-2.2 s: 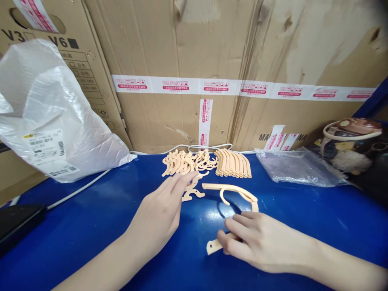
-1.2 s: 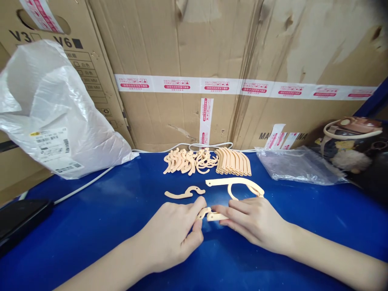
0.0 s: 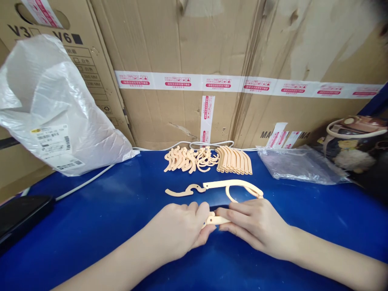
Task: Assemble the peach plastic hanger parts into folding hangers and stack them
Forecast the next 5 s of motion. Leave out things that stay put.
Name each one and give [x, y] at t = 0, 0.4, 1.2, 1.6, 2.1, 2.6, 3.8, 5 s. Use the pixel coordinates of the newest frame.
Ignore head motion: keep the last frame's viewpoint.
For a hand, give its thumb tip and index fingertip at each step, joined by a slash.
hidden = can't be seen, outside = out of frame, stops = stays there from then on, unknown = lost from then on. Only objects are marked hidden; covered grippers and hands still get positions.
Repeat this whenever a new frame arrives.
peach folding hanger: [238, 197] [241, 196] [238, 200] [239, 199] [234, 207] [233, 207] [230, 199] [221, 196]
peach hanger clip piece: [186, 191] [186, 191] [186, 191] [186, 191] [186, 191] [186, 191] [186, 191] [175, 182]
left hand: [209, 220]/[200, 223] [210, 223]/[200, 228] [214, 222]/[196, 225] [214, 224]/[197, 227] [212, 226]/[196, 225] [212, 227]/[197, 229] [207, 223]/[200, 230] [192, 193]/[195, 197]
right hand: [225, 226]/[215, 215] [226, 224]/[218, 214] [226, 227]/[216, 217] [227, 228]/[216, 217] [222, 231]/[219, 236] [222, 230]/[218, 234] [225, 224]/[219, 212] [230, 195]/[220, 189]

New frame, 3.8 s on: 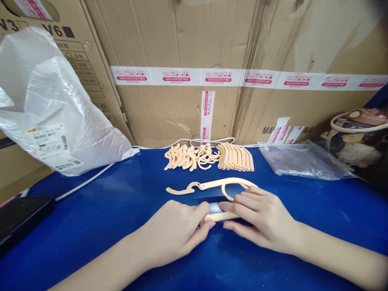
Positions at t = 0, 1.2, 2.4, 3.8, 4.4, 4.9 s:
peach folding hanger: [232, 197] [222, 194] [223, 191] [225, 192] [225, 211] [227, 223]
peach hanger clip piece: [185, 189] [174, 181] [204, 185] [187, 189] stops
left hand: [209, 222]/[201, 229] [193, 192]/[196, 196] [201, 212]/[203, 209] [202, 213]/[215, 217] [209, 221]/[219, 223] [199, 229]/[221, 235]
right hand: [227, 223]/[221, 210] [231, 193]/[221, 187] [232, 187]/[224, 182] [230, 186]/[226, 185] [230, 201]/[228, 204] [227, 189]/[222, 192]

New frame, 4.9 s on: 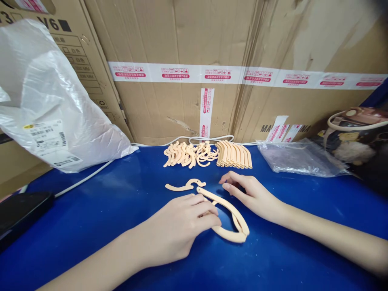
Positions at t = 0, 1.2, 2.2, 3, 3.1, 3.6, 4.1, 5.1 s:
peach folding hanger: [226, 217] [200, 213] [191, 202] [192, 197] [193, 195] [196, 195] [196, 195] [199, 203]
peach hanger clip piece: [186, 186] [261, 186] [237, 197] [228, 193] [228, 195] [235, 201] [230, 203] [236, 208]
left hand: [198, 222]/[219, 229] [200, 201]/[199, 201] [181, 187]/[191, 187] [214, 214]/[211, 212] [215, 211]/[210, 211] [215, 210]/[216, 207] [216, 214]/[216, 213] [200, 204]/[201, 187]
right hand: [225, 184]/[220, 187] [247, 168]/[237, 178] [231, 201]/[235, 207] [230, 195]/[229, 202] [230, 196]/[231, 206] [227, 204]/[234, 214] [228, 209]/[234, 214] [231, 216]/[228, 215]

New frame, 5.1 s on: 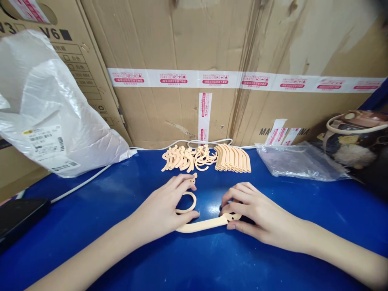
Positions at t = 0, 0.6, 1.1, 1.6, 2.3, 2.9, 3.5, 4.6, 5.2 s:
peach folding hanger: [195, 210] [199, 227] [202, 225] [217, 219] [211, 215] [212, 212] [202, 199] [167, 185] [166, 181]
peach hanger clip piece: [232, 216] [216, 221] hidden hidden hidden hidden hidden hidden hidden
left hand: [196, 211]/[198, 194] [200, 207]/[202, 193] [204, 212]/[208, 205] [202, 212]/[215, 202] [212, 245]/[210, 195] [215, 251]/[213, 186] [203, 220]/[203, 184] [152, 196]/[161, 176] [151, 191]/[160, 173]
right hand: [227, 224]/[224, 223] [232, 265]/[226, 259] [238, 249]/[232, 262] [231, 198]/[234, 202] [226, 211]/[224, 201] [226, 208]/[228, 217] [231, 194]/[230, 205] [228, 219]/[216, 196] unknown

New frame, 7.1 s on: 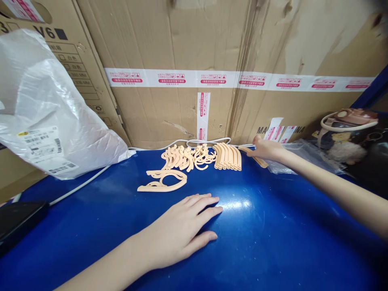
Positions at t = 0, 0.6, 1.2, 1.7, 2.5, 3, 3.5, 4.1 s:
pair of curved peach hanger arms: [255, 157] [216, 219] [215, 223] [222, 228] stops
peach hanger hook: hidden hidden hidden [199, 163] [196, 183] [194, 196] [194, 197] [197, 199]
pair of peach hanger clip pieces: hidden hidden hidden hidden [168, 158] [168, 158] [169, 157] [175, 147]
left hand: [217, 238]/[227, 213] [205, 225]/[204, 221] [202, 232]/[193, 224] [204, 233]/[193, 224] [174, 157]/[164, 170] [179, 149]/[165, 157] [174, 152]/[171, 151] [184, 138]/[181, 143]
right hand: [248, 153]/[254, 144] [224, 224]/[213, 218] [220, 235]/[219, 225] [201, 170]/[205, 170] [199, 195]/[203, 197] [199, 211]/[206, 214] [199, 212]/[204, 214] [202, 191]/[203, 195]

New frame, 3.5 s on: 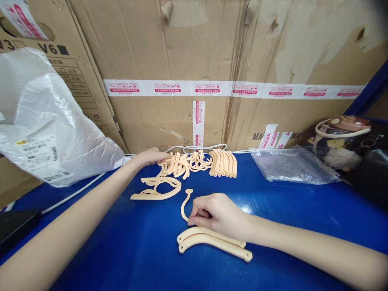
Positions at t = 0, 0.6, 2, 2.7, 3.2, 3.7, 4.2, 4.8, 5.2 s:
peach hanger hook: [185, 206] [187, 209] [187, 213] [190, 213] [191, 207] [191, 205] [187, 201] [189, 200] [193, 202]
pair of peach hanger clip pieces: [164, 164] [168, 156] [201, 199] [217, 195] stops
left hand: [169, 159]/[166, 158] [177, 146]/[174, 151] [199, 204]/[199, 212] [185, 210]/[192, 213] [183, 212]/[189, 217] [182, 210]/[188, 214] [178, 213]/[169, 227] [187, 207]/[186, 210] [191, 213]/[191, 215]
right hand: [189, 222]/[194, 224] [191, 201]/[193, 205] [212, 199]/[210, 189] [223, 192]/[222, 192] [223, 190]/[223, 188] [220, 193]/[217, 192] [214, 214]/[209, 214] stops

